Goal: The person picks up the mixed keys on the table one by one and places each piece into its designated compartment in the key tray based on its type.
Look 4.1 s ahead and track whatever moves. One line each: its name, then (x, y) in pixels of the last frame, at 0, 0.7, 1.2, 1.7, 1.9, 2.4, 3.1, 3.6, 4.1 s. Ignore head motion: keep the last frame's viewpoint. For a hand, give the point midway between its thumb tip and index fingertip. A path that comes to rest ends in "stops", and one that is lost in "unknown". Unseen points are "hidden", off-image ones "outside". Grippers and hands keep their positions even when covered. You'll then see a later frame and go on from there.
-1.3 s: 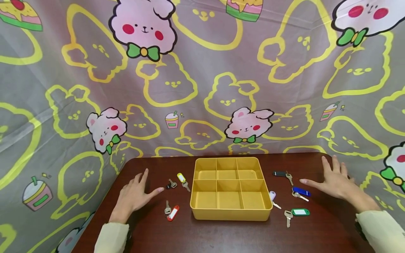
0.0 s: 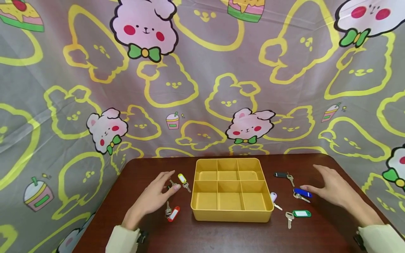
left hand: (177, 179) (185, 181) (193, 183) (201, 188) (202, 190) (204, 192) unknown
right hand: (308, 176) (304, 179) (301, 185) (297, 191) (296, 194) (293, 201) (288, 205) (285, 209) (285, 213)

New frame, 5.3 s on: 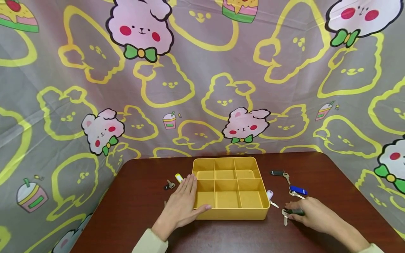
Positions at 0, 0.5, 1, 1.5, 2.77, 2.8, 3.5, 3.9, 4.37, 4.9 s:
key with green tag: (292, 213) (291, 213) (288, 213) (288, 215) (291, 207) (291, 207) (290, 202) (286, 199) (284, 196) (281, 192)
right hand: (286, 215) (286, 214) (287, 214) (288, 215) (291, 202) (291, 202) (291, 196) (288, 194) (285, 190) (281, 187)

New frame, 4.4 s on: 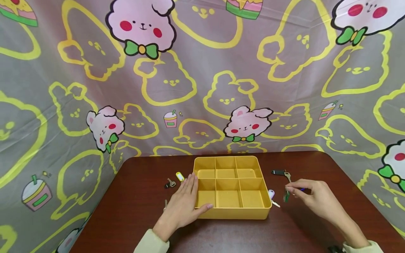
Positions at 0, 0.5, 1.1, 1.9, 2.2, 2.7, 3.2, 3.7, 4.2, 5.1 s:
key with green tag: (287, 196) (284, 193) (281, 187) (276, 181) (274, 179) (271, 175) (268, 171) (265, 165) (262, 163) (258, 159)
right hand: (288, 190) (284, 187) (283, 183) (278, 177) (276, 175) (273, 170) (269, 165) (266, 160) (263, 157) (257, 151)

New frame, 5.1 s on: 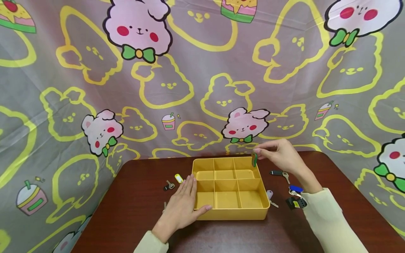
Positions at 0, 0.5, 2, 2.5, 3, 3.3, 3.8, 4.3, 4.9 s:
key with green tag: (255, 159) (251, 156) (243, 153) (242, 154) (239, 158) (239, 158) (238, 159) (238, 162) (239, 165)
right hand: (254, 152) (250, 149) (243, 147) (242, 149) (239, 151) (238, 152) (238, 152) (240, 156) (239, 160)

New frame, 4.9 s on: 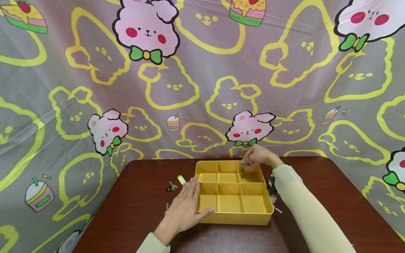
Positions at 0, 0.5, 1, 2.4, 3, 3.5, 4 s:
key with green tag: (243, 169) (247, 178) stops
right hand: (243, 163) (244, 164) (244, 163) (243, 160) (247, 161) (249, 165) (254, 168)

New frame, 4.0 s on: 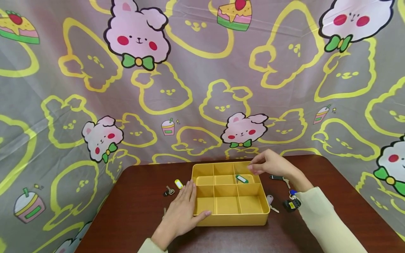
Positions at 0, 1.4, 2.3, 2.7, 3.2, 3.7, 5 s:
right hand: (249, 169) (261, 180) (266, 191) (267, 197) (266, 202) (267, 207) (264, 205)

